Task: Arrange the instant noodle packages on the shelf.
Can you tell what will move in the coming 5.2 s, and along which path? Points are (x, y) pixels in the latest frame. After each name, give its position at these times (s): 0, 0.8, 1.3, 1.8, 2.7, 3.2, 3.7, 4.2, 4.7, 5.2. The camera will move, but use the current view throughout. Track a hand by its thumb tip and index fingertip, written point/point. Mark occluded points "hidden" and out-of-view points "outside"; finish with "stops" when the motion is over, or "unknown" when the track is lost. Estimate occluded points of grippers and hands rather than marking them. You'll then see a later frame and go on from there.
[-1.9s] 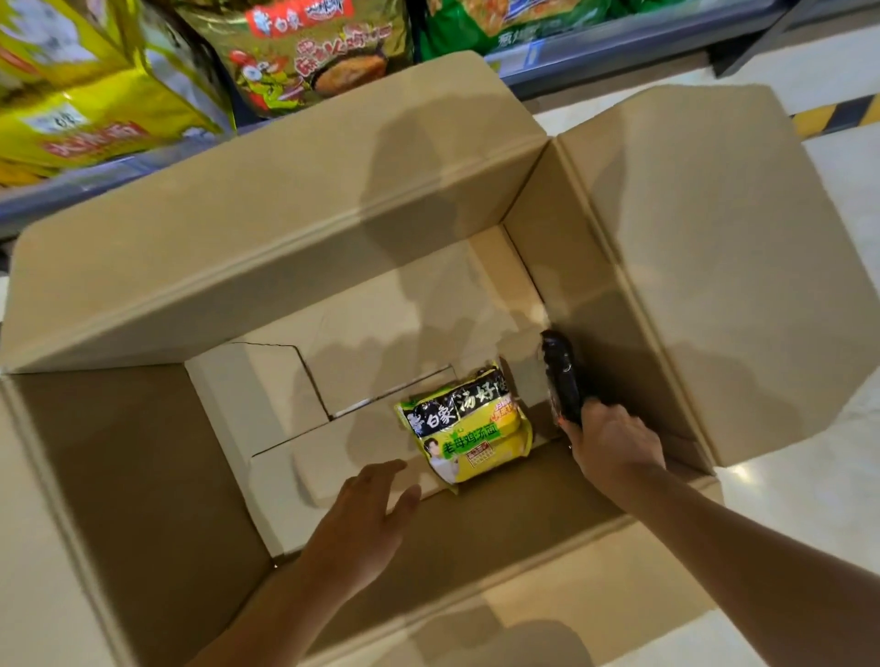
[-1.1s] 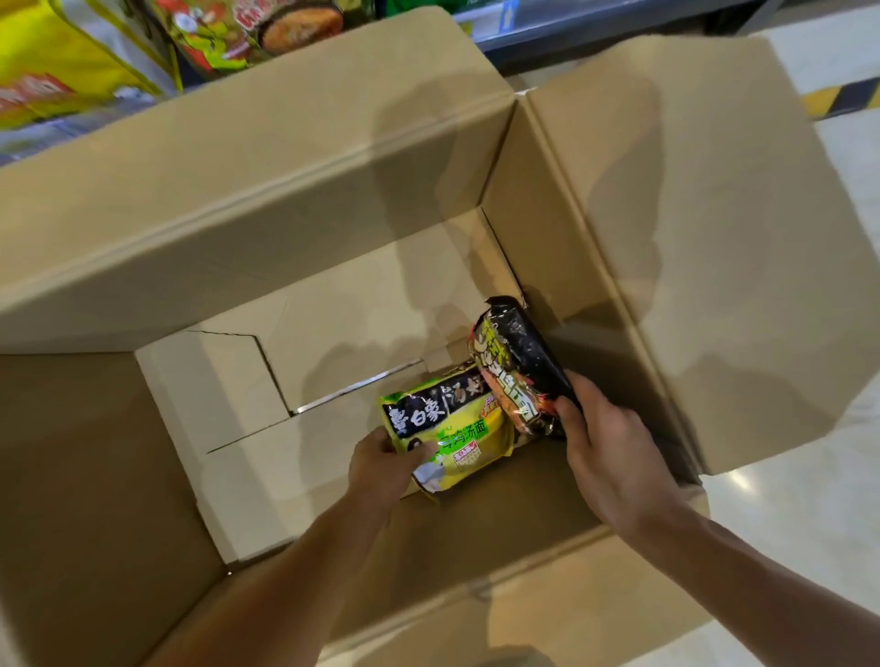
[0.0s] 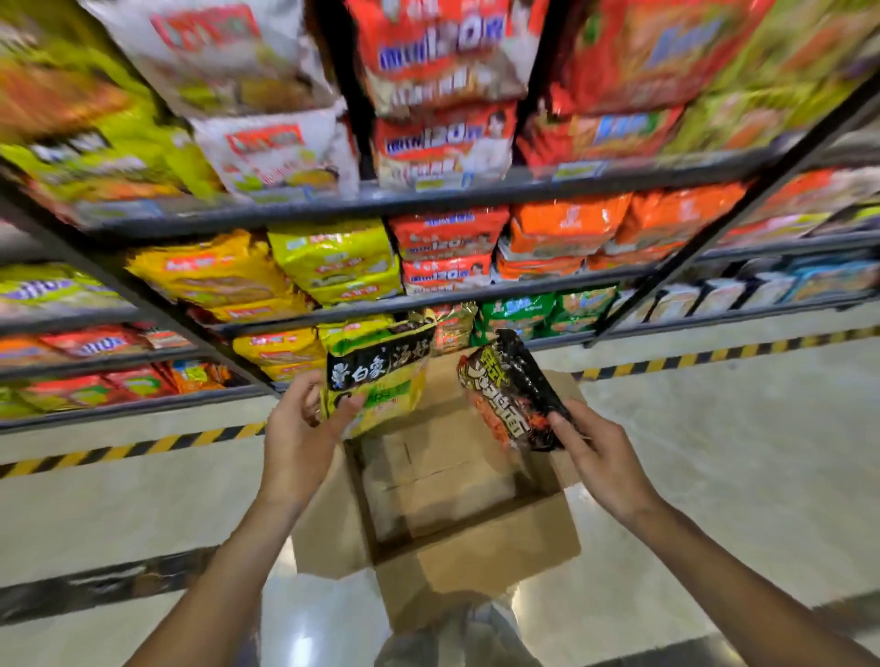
yellow-green noodle packet with black top band: (377, 374) outside hidden hidden hidden outside outside outside outside outside
black spicy chicken noodle packet: (512, 392) (641, 554) hidden hidden outside outside outside outside outside outside
left hand: (360, 398)/(343, 405) outside unknown
right hand: (553, 417)/(539, 403) (736, 537)/(684, 456) unknown

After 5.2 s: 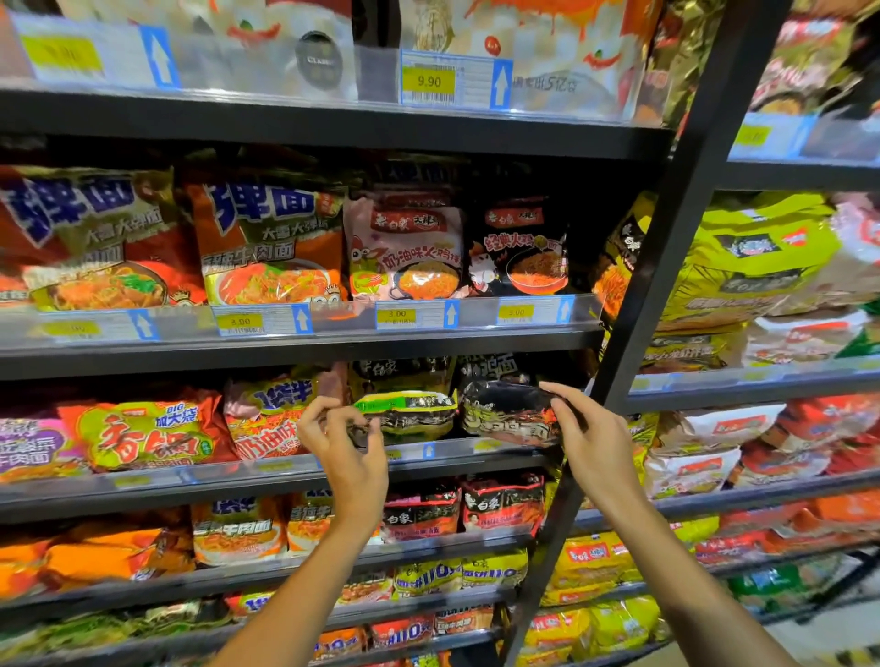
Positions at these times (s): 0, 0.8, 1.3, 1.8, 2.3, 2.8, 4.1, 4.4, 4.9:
black spicy chicken noodle packet: (510, 413) (494, 398) stops
left hand: (375, 421)/(366, 422) (427, 449)/(420, 418) (436, 463)/(428, 419) (447, 444)/(428, 400) (429, 464)/(413, 425) (390, 471)/(371, 431) (391, 441)/(375, 360) (435, 331)/(417, 285) (444, 309)/(436, 279)
right hand: (557, 401)/(542, 385) (503, 427)/(508, 401) (479, 421)/(494, 398) (477, 413)/(494, 403) (496, 442)/(507, 407) (488, 449)/(493, 403) (467, 400)/(482, 337) (490, 322)/(499, 282) (499, 291)/(510, 276)

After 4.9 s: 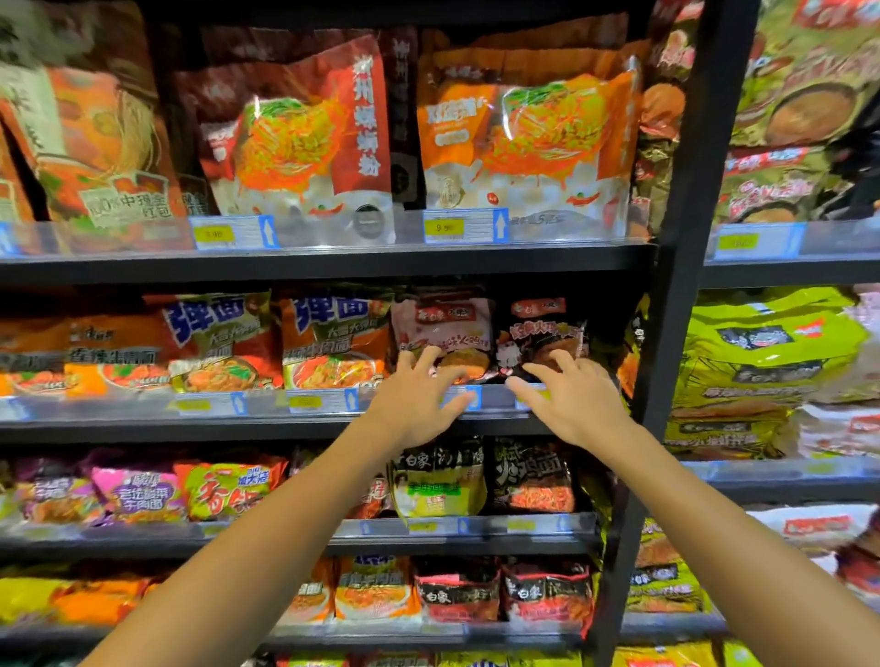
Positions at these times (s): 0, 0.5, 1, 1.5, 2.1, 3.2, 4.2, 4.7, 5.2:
left hand: (466, 395)/(463, 368) (244, 390)/(251, 367) (225, 393)/(242, 367) (115, 396)/(135, 366) outside/(19, 368) outside outside outside outside
right hand: (513, 380)/(531, 363) (293, 382)/(307, 358) (272, 380)/(307, 372) (164, 386)/(201, 356) outside/(62, 361) outside outside outside outside/(41, 527)

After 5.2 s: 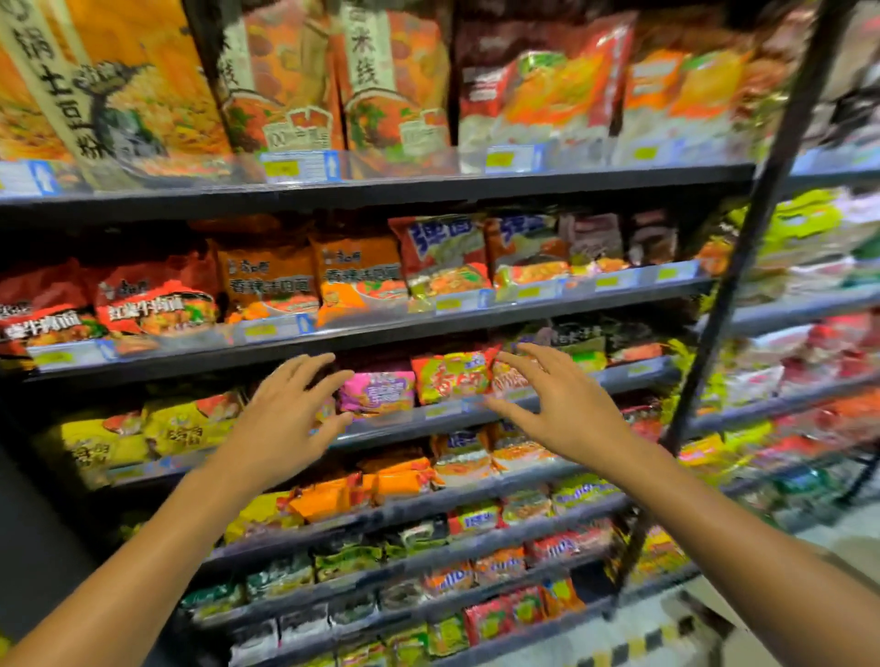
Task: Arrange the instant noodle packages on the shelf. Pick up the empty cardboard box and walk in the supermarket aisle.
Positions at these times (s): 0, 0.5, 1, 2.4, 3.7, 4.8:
open brown cardboard box: (770, 612) (770, 612) (770, 612) (770, 612) (847, 655) (879, 652)
left hand: (349, 417)/(342, 390) (566, 511)/(560, 450) (782, 644)/(755, 565) (873, 539)/(862, 531) (744, 639)/(756, 601) (776, 614)/(790, 590)
right hand: (492, 401)/(503, 355) (736, 521)/(746, 453) outside outside outside outside

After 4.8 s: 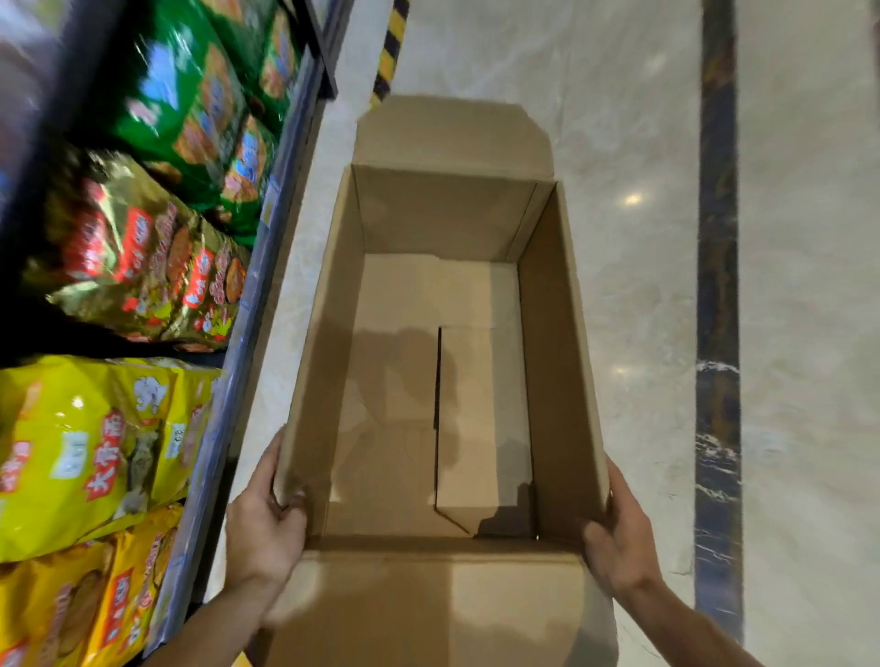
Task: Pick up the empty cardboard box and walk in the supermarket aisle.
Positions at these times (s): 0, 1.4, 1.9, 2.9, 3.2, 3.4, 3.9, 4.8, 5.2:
open brown cardboard box: (440, 385) hidden hidden hidden hidden hidden hidden outside outside

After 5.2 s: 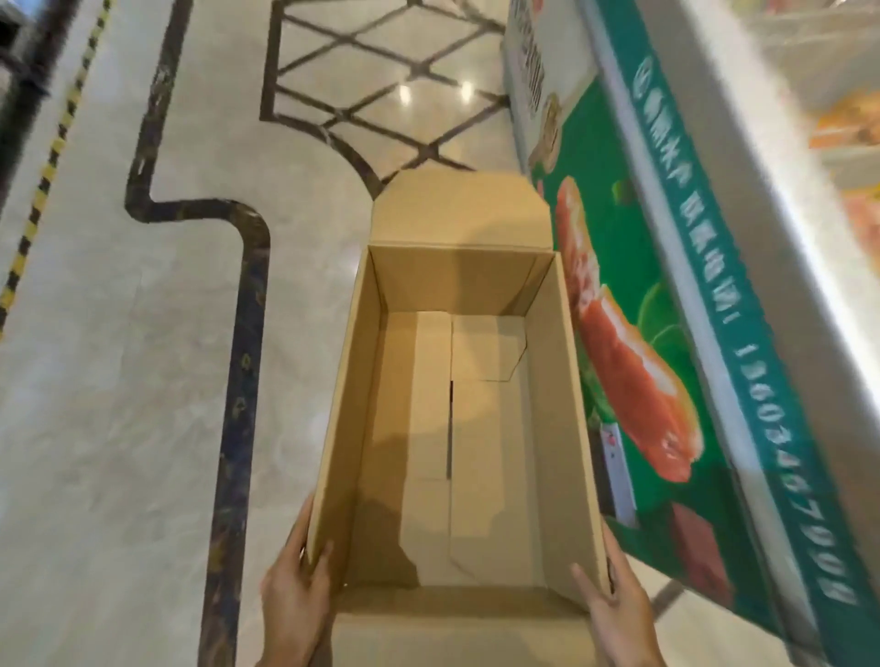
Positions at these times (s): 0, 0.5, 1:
open brown cardboard box: (451, 440) (469, 428) (474, 424)
left hand: (332, 541)/(315, 494) (397, 484)/(382, 458) (418, 500)/(396, 473)
right hand: (571, 576)/(591, 518) (548, 510)/(565, 479) (552, 526)/(562, 486)

